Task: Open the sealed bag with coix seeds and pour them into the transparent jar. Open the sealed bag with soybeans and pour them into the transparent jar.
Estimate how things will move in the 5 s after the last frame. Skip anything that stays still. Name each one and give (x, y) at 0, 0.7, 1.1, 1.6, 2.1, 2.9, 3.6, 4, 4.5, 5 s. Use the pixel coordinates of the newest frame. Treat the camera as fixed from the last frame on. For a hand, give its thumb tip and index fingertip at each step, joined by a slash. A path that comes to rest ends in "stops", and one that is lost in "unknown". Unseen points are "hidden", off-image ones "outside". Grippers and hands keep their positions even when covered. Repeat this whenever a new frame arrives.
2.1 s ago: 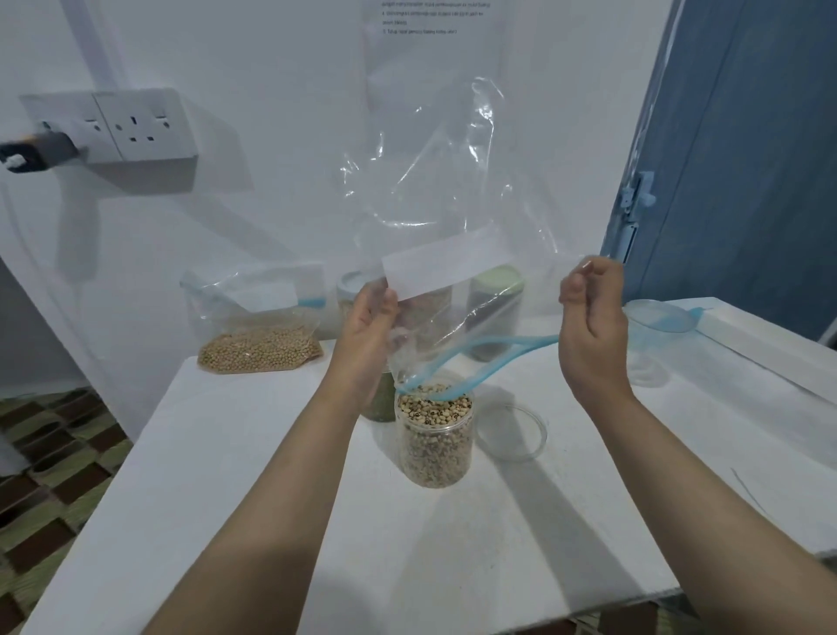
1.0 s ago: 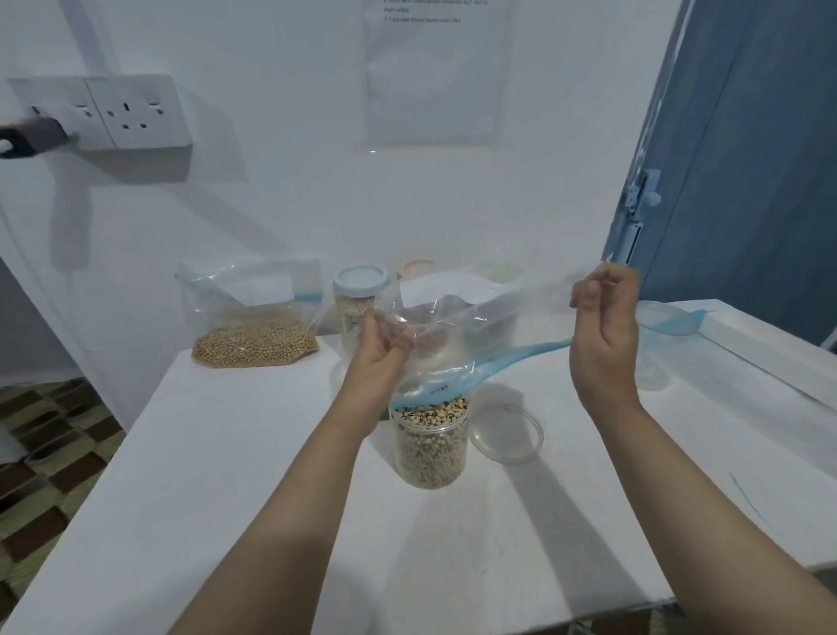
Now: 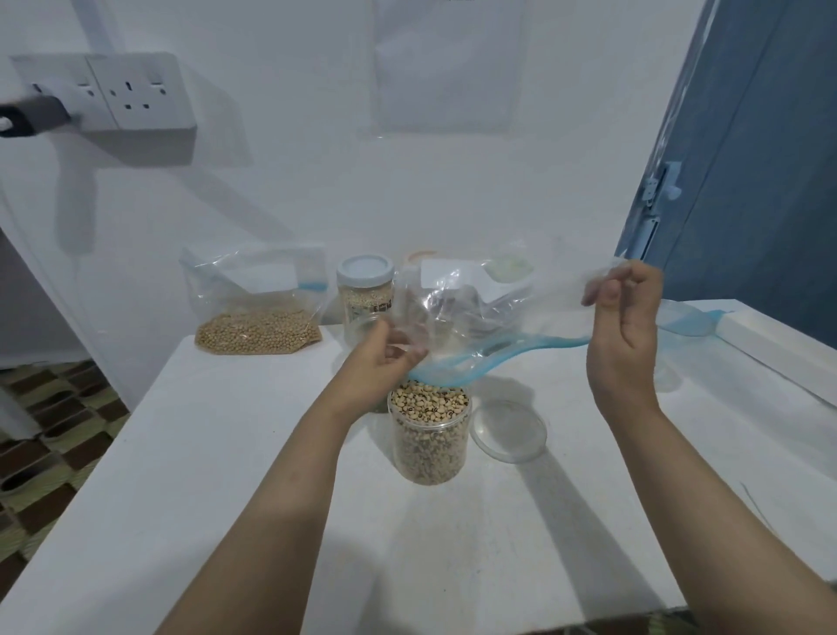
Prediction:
empty clear zip bag with blue seal: (490, 308) (495, 306) (464, 308) (464, 275) (776, 411) outside outside outside (722, 373) (722, 373)
long white tray: (782, 351) (782, 351) (782, 351) (782, 351) (782, 351) (782, 351) (782, 351) outside (828, 383) outside
left hand: (425, 350)/(417, 327) (413, 342)/(412, 332) (357, 332)/(340, 295) (373, 284)/(384, 267) (563, 269)/(573, 308) (761, 369)/(755, 332) (733, 386)/(698, 360) (734, 376)/(693, 360) (726, 403)/(698, 382) (753, 374)/(721, 364)
right hand: (608, 279)/(605, 280) (600, 272)/(595, 271) (574, 266)/(588, 240) (612, 193)/(590, 152) outside outside outside outside outside/(828, 359) outside

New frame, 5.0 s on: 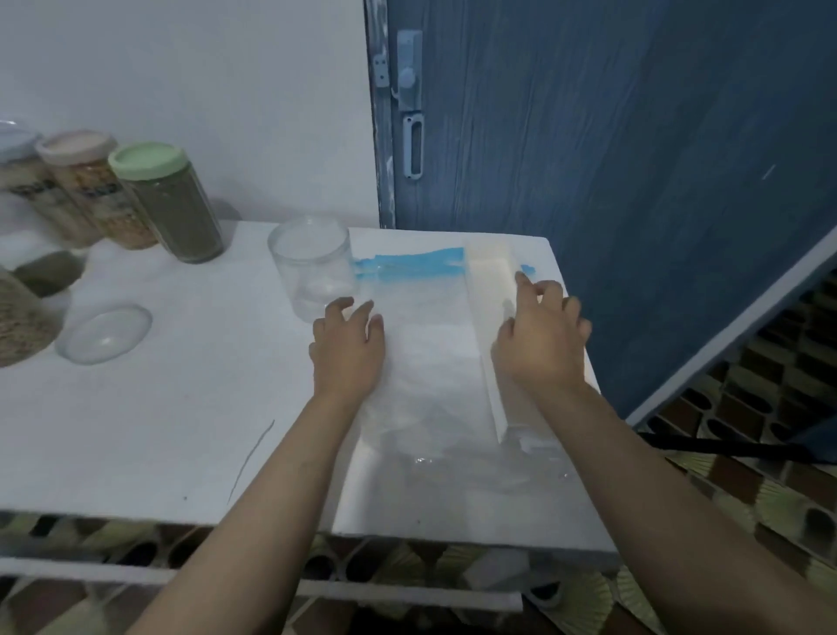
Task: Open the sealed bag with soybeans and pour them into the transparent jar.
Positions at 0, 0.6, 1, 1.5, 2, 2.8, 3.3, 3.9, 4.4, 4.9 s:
long white tray: (504, 334) (482, 284) stops
transparent jar of coix seeds: (18, 321) (18, 321) (18, 321) outside (10, 318) (34, 314) (75, 286) (120, 273) (85, 250) (77, 247)
clear round lid: (105, 333) (105, 333) (105, 333) outside outside outside (34, 248) (93, 243) (62, 223) (63, 221)
transparent jar for soybeans: (315, 271) (315, 271) (315, 271) (315, 271) (315, 271) (315, 271) (315, 271) (302, 261) (110, 291) outside
clear round lid: (309, 240) (309, 240) (309, 240) (309, 240) (309, 240) (309, 240) (309, 240) (305, 237) (119, 263) outside
left hand: (372, 315)/(368, 301) outside outside outside outside outside (30, 291)/(8, 238) (109, 281)/(64, 246) (74, 257)/(23, 221) outside
right hand: (516, 319)/(527, 268) (136, 309)/(108, 276) (34, 343)/(91, 293) outside outside outside (12, 265)/(37, 258) (263, 261)/(295, 234) (74, 293)/(105, 270) outside

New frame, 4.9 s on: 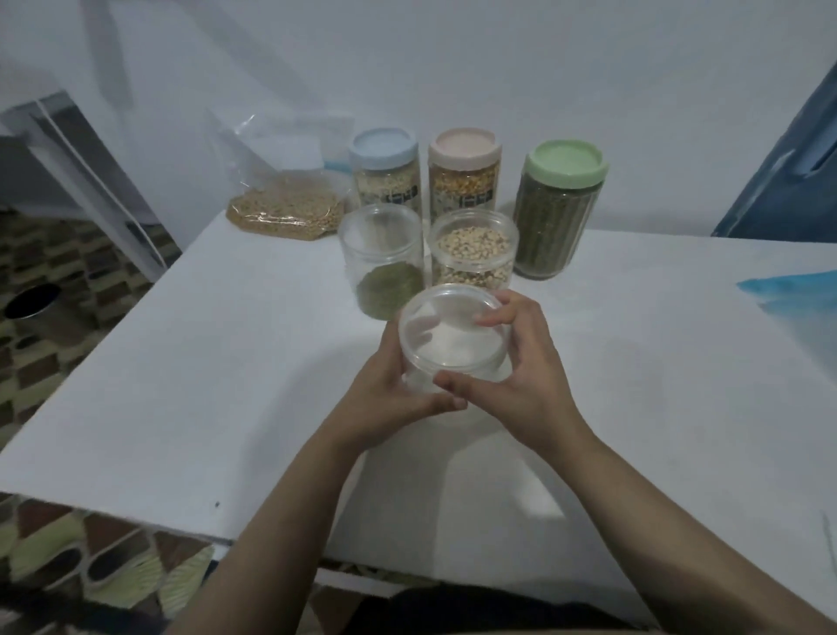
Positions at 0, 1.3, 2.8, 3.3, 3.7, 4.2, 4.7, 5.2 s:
transparent jar for soybeans: (451, 354) (387, 360) hidden hidden (371, 367) stops
clear round lid: (454, 329) (511, 361) hidden (511, 393) stops
clear zip bag of soybeans: (285, 183) (285, 183) (276, 179) (182, 160) (102, 208) (19, 210) (44, 204) (105, 207)
left hand: (466, 403)/(431, 312) (384, 400)/(377, 308) (220, 127)/(232, 146) (107, 122)/(122, 125) (26, 185)/(26, 178) outside/(10, 87) outside/(30, 106) (4, 70)/(15, 73)
right hand: (437, 379)/(476, 320) (538, 333)/(545, 331) (315, 137)/(353, 148) (257, 143)/(254, 137) (190, 189)/(172, 160) (41, 120)/outside (123, 109)/(88, 107) (197, 150)/(204, 89)

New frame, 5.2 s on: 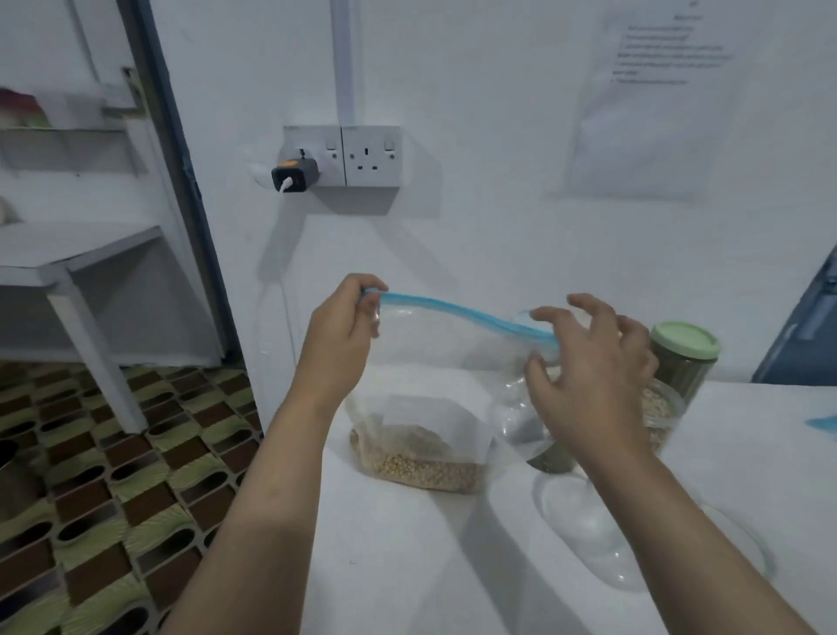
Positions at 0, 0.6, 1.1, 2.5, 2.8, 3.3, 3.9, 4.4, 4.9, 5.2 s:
clear zip bag of soybeans: (442, 393) (459, 374) (474, 376) (477, 410) (482, 415) (498, 381) (539, 354) (554, 366) (547, 339) (549, 334)
left hand: (371, 290)/(388, 294) (396, 386)/(404, 392) (374, 319)/(385, 325) (352, 353)/(345, 368) (372, 369)/(381, 372) (366, 301)/(379, 310) (369, 279)/(388, 286) (388, 268)/(409, 277) (398, 228)/(422, 234) (400, 218)/(423, 223)
right hand: (539, 350)/(541, 309) (474, 246)/(469, 258) (578, 236)/(566, 247) (599, 321)/(585, 334) (597, 331)/(582, 346) (680, 285)/(673, 304) (745, 241)/(721, 256) (754, 281)/(734, 291) (757, 262)/(728, 263) (763, 263)/(735, 262)

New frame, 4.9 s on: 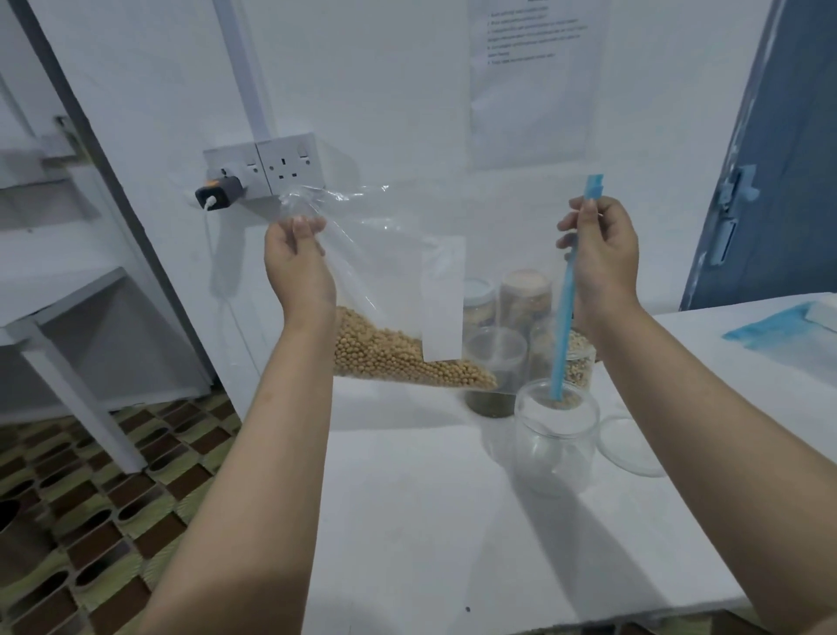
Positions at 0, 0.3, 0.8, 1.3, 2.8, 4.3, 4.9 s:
clear zip bag of soybeans: (438, 295) (439, 290) (441, 284) (452, 288) (462, 290) (477, 286) (491, 286)
left hand: (297, 223)/(314, 225) (296, 215)/(313, 216) (302, 197)/(317, 201) (317, 191)/(331, 195) (334, 176)/(346, 180) (359, 161)/(369, 165) (373, 158)/(385, 153)
right hand: (590, 201)/(570, 207) (596, 201)/(575, 205) (601, 210)/(579, 214) (611, 223)/(590, 225) (630, 244)/(611, 245) (634, 265)/(655, 240) (647, 277)/(666, 250)

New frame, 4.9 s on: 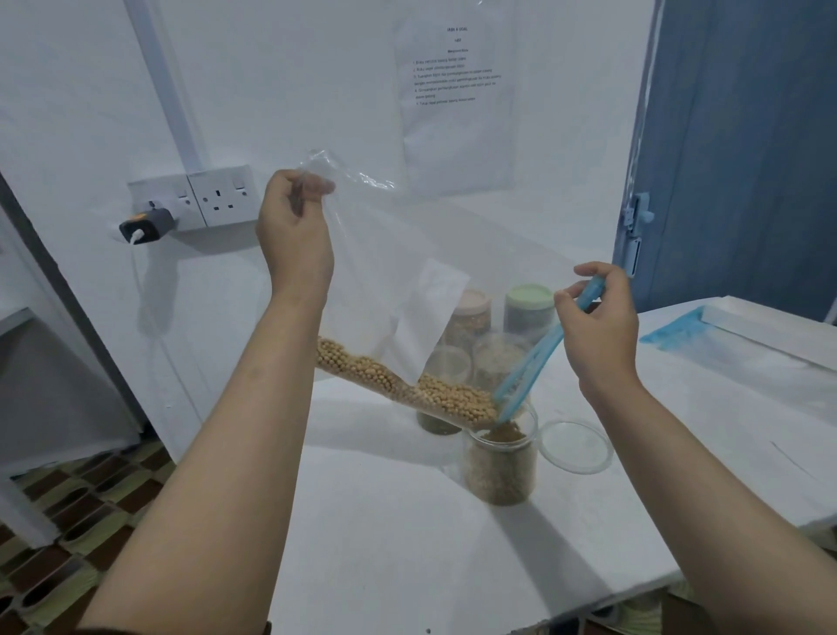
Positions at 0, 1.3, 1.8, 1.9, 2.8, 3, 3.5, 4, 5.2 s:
clear zip bag of soybeans: (429, 308) (425, 310) (418, 313) (423, 310) (461, 264) (465, 261) (492, 268) (520, 251) (531, 245)
left hand: (309, 191)/(320, 187) (319, 193)/(332, 195) (316, 334)/(297, 349) (322, 335)/(330, 342) (356, 264)/(364, 265) (356, 256)/(366, 260) (433, 317)/(445, 318) (457, 303)/(455, 301) (467, 291)/(469, 287)
right hand: (565, 292)/(577, 268) (484, 232)/(471, 239) (489, 242)/(474, 247) (493, 243)/(480, 246) (571, 228)/(556, 232) (576, 227)/(563, 230) (607, 270)/(598, 267) (641, 260)/(635, 258) (632, 261)/(622, 261)

